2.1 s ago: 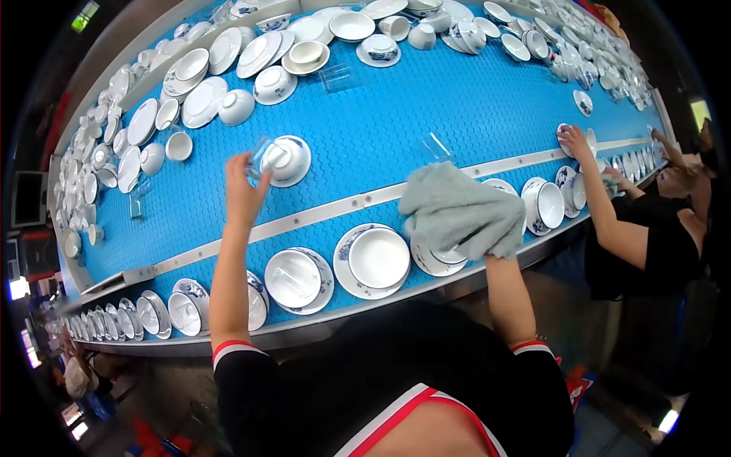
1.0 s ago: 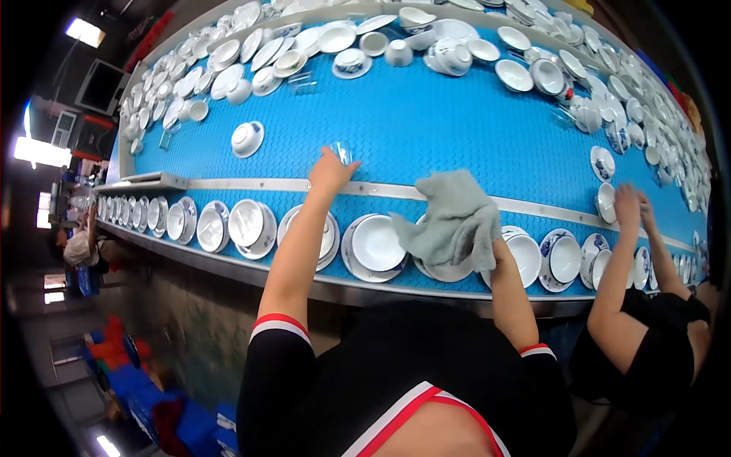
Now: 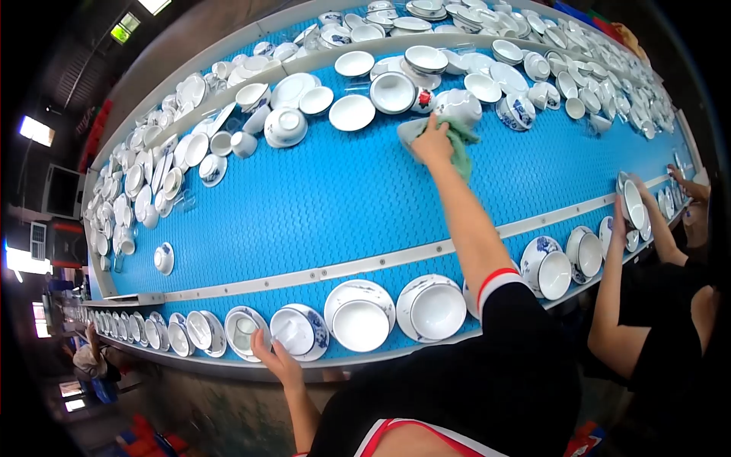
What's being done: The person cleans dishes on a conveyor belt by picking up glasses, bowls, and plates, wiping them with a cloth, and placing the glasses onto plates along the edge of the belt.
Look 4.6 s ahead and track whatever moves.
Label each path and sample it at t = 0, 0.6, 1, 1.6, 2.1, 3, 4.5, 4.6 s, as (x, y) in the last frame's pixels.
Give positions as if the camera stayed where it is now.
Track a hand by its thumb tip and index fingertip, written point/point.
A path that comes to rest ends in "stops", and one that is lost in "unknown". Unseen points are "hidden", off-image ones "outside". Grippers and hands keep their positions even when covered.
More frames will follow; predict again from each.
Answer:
grey-green cloth: (455, 142) (451, 226) (505, 260) (551, 208) (600, 141) (603, 206) (666, 166) (667, 166)
green-tinted drinking glass: (426, 206) (445, 246) (445, 255) (399, 274) (356, 325) stops
clear drinking glass: hidden hidden (586, 128) (586, 128) (573, 162) (531, 238) (468, 303) (468, 303)
left hand: (274, 339)/(264, 329) (451, 221)/(447, 227) (492, 267)/(482, 233) (491, 257)/(487, 253) (533, 242)/(528, 232) (604, 222)/(588, 211) (648, 168)/(646, 176) (649, 168)/(646, 176)
right hand: (416, 134)/(435, 113) (466, 233)/(464, 228) (488, 254)/(479, 253) (546, 217)/(544, 206) (587, 128)/(592, 120) (604, 203)/(597, 188) (662, 174)/(661, 168) (663, 174)/(663, 165)

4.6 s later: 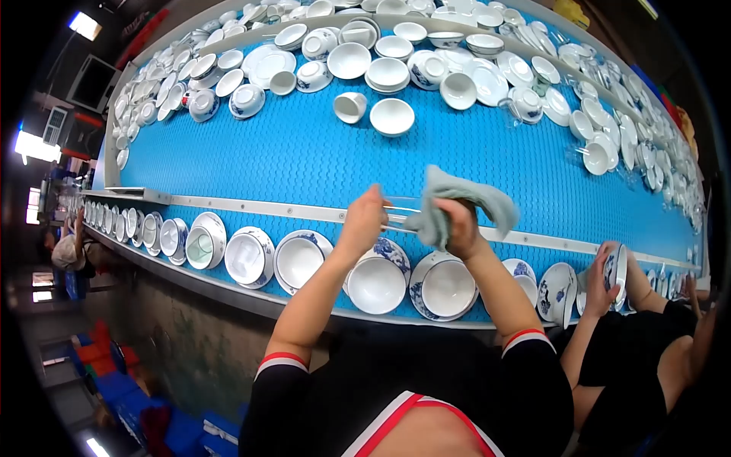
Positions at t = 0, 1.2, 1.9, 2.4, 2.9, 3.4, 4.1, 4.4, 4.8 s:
grey-green cloth: (459, 206) (525, 159) (583, 221) (585, 198) (627, 226) (632, 203) (664, 246) (647, 271) (673, 253)
clear drinking glass: (401, 215) (299, 268) stops
clear drinking glass: (511, 115) (511, 179) (532, 265) (345, 284) stops
clear drinking glass: hidden (573, 157) (573, 157) (523, 177) (469, 257) (421, 292) stops
clear drinking glass: hidden hidden (621, 172) (621, 172) (621, 172) (616, 190) (615, 241) (609, 256) (549, 296)
left hand: (377, 191)/(388, 206) (467, 192)/(469, 198) (480, 277)/(468, 260) (572, 240)/(580, 226) (581, 262)/(578, 259) (623, 262)/(630, 249) (648, 238)/(643, 246) (662, 267)/(657, 251) (628, 293)/(629, 287)
right hand: (424, 216)/(423, 197) (520, 175)/(517, 172) (586, 204)/(580, 201) (583, 192)/(578, 187) (625, 229)/(628, 221) (633, 195)/(628, 192) (656, 250)/(659, 243) (645, 260)/(642, 259) (672, 250)/(670, 246)

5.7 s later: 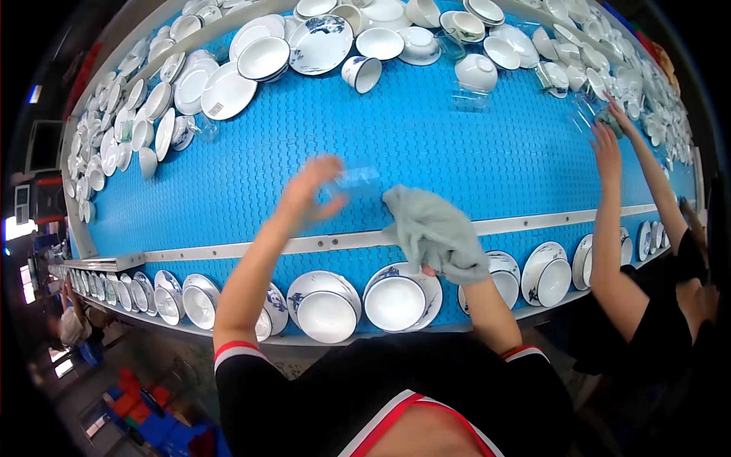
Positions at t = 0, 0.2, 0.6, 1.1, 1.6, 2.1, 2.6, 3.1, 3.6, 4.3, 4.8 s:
grey-green cloth: (436, 233) (455, 265) (480, 211) (470, 109) (573, 196) (611, 228) (620, 239) (617, 116) (636, 195) (651, 186) (651, 184)
clear drinking glass: (355, 183) (405, 258) (356, 269) (342, 287) (332, 301) (323, 312) stops
clear drinking glass: (469, 101) (469, 101) (469, 101) (443, 106) (420, 111) (534, 219) (533, 255) (437, 293) (433, 297) stops
clear drinking glass: hidden hidden hidden (597, 113) (597, 113) (597, 113) (597, 113) (592, 156) (583, 195) (558, 255) (531, 271)
clear drinking glass: hidden hidden hidden hidden (620, 133) (620, 133) (620, 133) (620, 133) (620, 133) (620, 133) (641, 173)
left hand: (342, 199)/(343, 173) (422, 265)/(419, 245) (373, 282)/(367, 272) (462, 280)/(450, 261) (476, 120)/(483, 99) (608, 230)/(621, 217) (632, 231)/(629, 226) (600, 257)/(594, 251) (640, 207)/(638, 183) (649, 230)/(643, 227) (664, 213)/(668, 203)
right hand: (428, 245)/(416, 223) (432, 257)/(427, 235) (463, 209)/(460, 181) (476, 94)/(473, 80) (580, 170)/(562, 166) (617, 203)/(603, 209) (621, 259)/(617, 240) (605, 122)/(606, 104) (636, 187)/(630, 179) (649, 194)/(654, 183) (654, 179)/(647, 175)

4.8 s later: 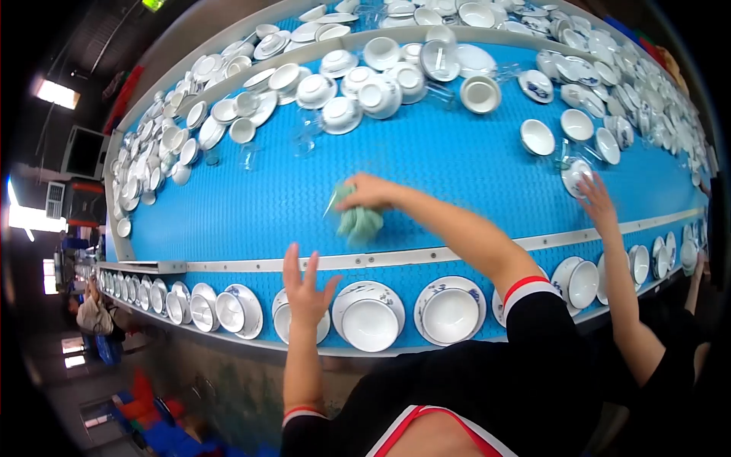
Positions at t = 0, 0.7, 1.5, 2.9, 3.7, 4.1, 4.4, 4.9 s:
grey-green cloth: (359, 217) (496, 298) (630, 225) (655, 240) (662, 254) (666, 227) (672, 223) (672, 227)
clear drinking glass: (338, 202) (479, 267) (347, 322) stops
green-tinted drinking glass: (564, 154) (564, 154) (564, 154) (609, 244) (553, 267) (536, 283) (523, 293) (504, 309)
clear drinking glass: hidden hidden (591, 110) (591, 110) (591, 110) (591, 110) (616, 161) (637, 235)
left hand: (328, 273)/(313, 255) (484, 249)/(476, 238) (545, 231)/(536, 215) (666, 227)/(661, 217) (657, 254)/(651, 247) (640, 168)/(633, 157) (593, 100)/(576, 92) (682, 215)/(681, 210)
right hand: (339, 209)/(341, 204) (490, 279)/(476, 265) (623, 227)/(620, 206) (651, 248)/(649, 238) (661, 252)/(654, 250) (668, 233)/(661, 226) (673, 233)/(667, 225) (672, 229)/(667, 222)

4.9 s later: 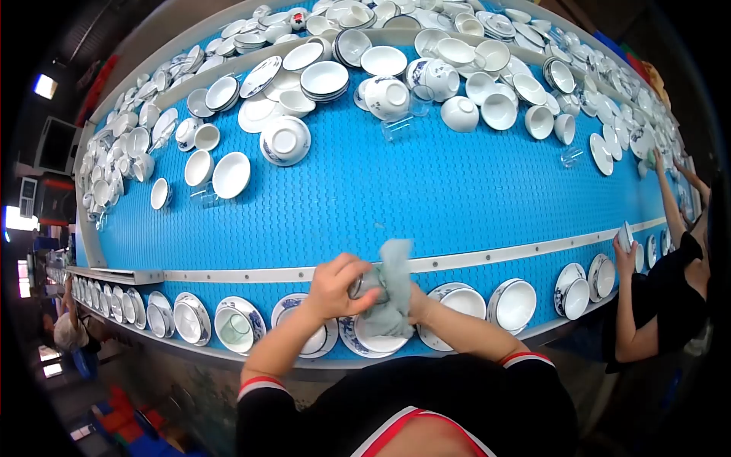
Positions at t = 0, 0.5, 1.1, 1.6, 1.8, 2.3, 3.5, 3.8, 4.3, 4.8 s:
grey-green cloth: (389, 290) (438, 162) (491, 254) (590, 192) (583, 175) (598, 233) (617, 200) (640, 237) (646, 143) (656, 161)
clear drinking glass: (365, 283) (293, 319) (301, 329) (301, 329) (301, 329) (301, 329) (301, 329) (301, 329) (301, 329) hidden
clear drinking glass: (399, 129) (399, 129) (429, 252) (373, 323) (378, 328) stops
clear drinking glass: (571, 158) (571, 158) (571, 158) (571, 158) (561, 165) (535, 260) (428, 322) stops
clear drinking glass: hidden hidden hidden hidden hidden hidden hidden (538, 252) (492, 320) (490, 313)
left hand: (371, 278)/(364, 267) (304, 323)/(300, 318) (476, 238)/(466, 231) (458, 318)/(449, 310) (540, 286)/(540, 268) (597, 233)/(594, 238) (611, 195)/(608, 196) (650, 230)/(646, 216) (617, 278)/(613, 276) (654, 214)/(649, 209)
right hand: (370, 297)/(365, 280) (418, 163)/(415, 151) (483, 252)/(471, 243) (587, 180)/(589, 167) (580, 162)/(574, 160) (601, 236)/(589, 234) (620, 210)/(619, 206) (638, 231)/(632, 227) (643, 151)/(642, 149) (657, 166)/(656, 162)

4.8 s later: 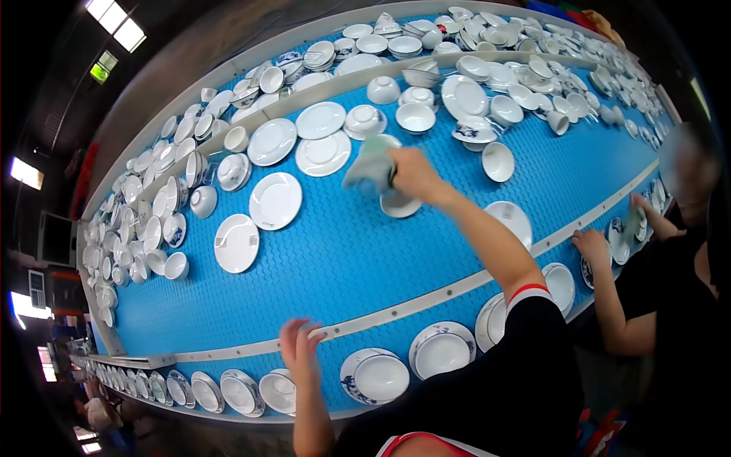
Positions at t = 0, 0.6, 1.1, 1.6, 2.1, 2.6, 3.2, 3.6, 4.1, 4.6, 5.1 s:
grey-green cloth: (372, 168) (455, 296) (529, 304) (528, 156) (521, 129) (595, 182) (619, 206) (624, 150) (599, 130) (646, 175) (611, 126)
clear drinking glass: hidden (418, 308) (442, 314) (385, 376) (395, 370) stops
clear drinking glass: hidden (499, 125) (499, 125) (499, 125) (529, 177) (551, 226) (571, 235) (505, 326) (500, 333) stops
clear drinking glass: hidden hidden hidden hidden (590, 118) (590, 118) (590, 118) (590, 118) (612, 151) (630, 189) (634, 224)
white plate with QR stickers: (506, 227) (506, 227) (506, 227) (506, 227) (495, 209) (482, 195) stops
left hand: (303, 328)/(298, 317) (475, 321)/(424, 275) (525, 289)/(511, 279) (449, 361)/(444, 357) (515, 234)/(504, 214) (576, 191)/(575, 196) (625, 185)/(622, 188) (591, 280)/(578, 282) (636, 191)/(637, 176) (657, 166)/(648, 163) (639, 225)/(634, 225)
right hand: (384, 176)/(380, 169) (459, 303)/(442, 282) (520, 287)/(501, 292) (532, 161)/(529, 159) (526, 132)/(523, 126) (597, 179)/(584, 175) (621, 215)/(616, 209) (622, 141)/(620, 128) (600, 120)/(595, 119) (648, 181)/(643, 180) (613, 131)/(610, 126)

